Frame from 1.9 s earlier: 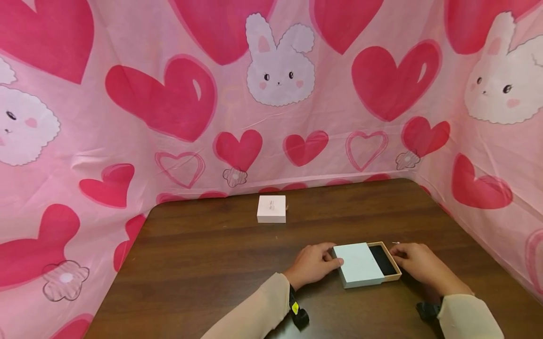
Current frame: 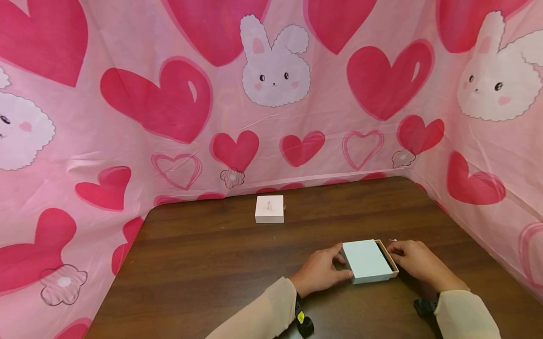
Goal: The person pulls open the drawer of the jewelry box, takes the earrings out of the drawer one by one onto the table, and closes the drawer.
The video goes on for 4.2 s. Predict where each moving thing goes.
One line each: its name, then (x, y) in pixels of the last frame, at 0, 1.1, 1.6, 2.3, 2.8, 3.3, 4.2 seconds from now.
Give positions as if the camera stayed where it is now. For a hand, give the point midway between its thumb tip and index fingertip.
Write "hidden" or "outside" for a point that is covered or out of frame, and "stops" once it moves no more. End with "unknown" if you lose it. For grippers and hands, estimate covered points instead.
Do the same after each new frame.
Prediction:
left hand: (351, 263) (357, 267) (359, 270) (360, 270) (359, 271) (359, 275) (326, 271)
right hand: (391, 260) (391, 259) (391, 259) (392, 259) (394, 259) (393, 257) (364, 249)

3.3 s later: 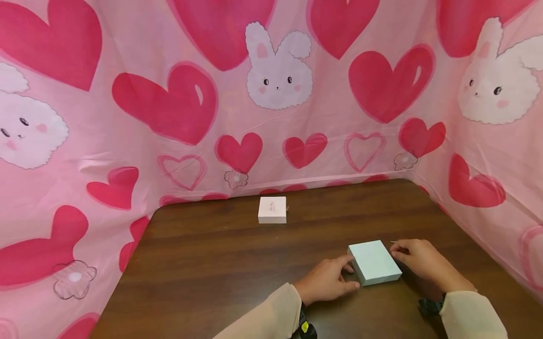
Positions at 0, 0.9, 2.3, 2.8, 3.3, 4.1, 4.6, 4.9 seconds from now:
left hand: (360, 275) (328, 270) (267, 242) (262, 231) (262, 224) (261, 217) stops
right hand: (393, 258) (365, 250) (313, 244) (302, 237) (295, 228) (288, 213) stops

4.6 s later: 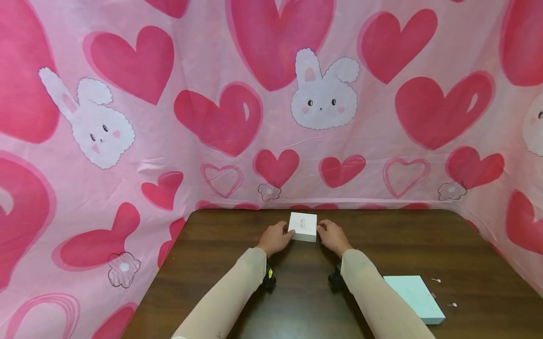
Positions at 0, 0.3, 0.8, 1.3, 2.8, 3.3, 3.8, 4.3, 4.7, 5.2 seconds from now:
white jewelry box: (303, 226) (302, 226) (303, 228) (303, 233) (302, 249) (303, 255) (302, 263) (303, 268) (302, 273) (302, 276)
left hand: (291, 231) (293, 230) (294, 231) (293, 238) (293, 259) (293, 266) (291, 275) (290, 282) (288, 287) (288, 291)
right hand: (319, 227) (319, 228) (319, 230) (319, 235) (317, 251) (317, 258) (317, 265) (316, 272) (316, 276) (316, 280)

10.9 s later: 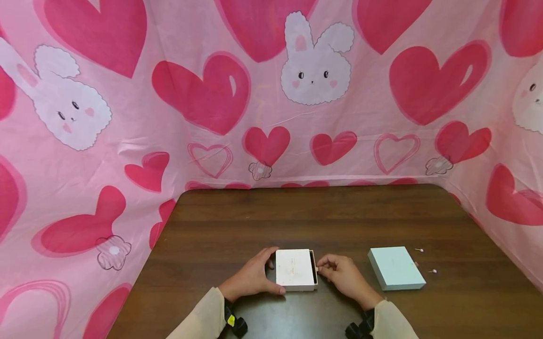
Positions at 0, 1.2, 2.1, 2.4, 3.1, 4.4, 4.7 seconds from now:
right hand: (318, 272) (324, 272) (328, 272) (332, 271) (335, 271) stops

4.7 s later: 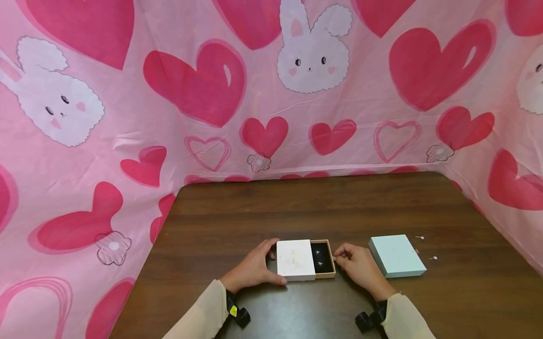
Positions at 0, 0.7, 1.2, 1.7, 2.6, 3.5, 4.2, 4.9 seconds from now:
right hand: (337, 260) (337, 259) (337, 258) (336, 257) (334, 253) (331, 249) (329, 248) (325, 249)

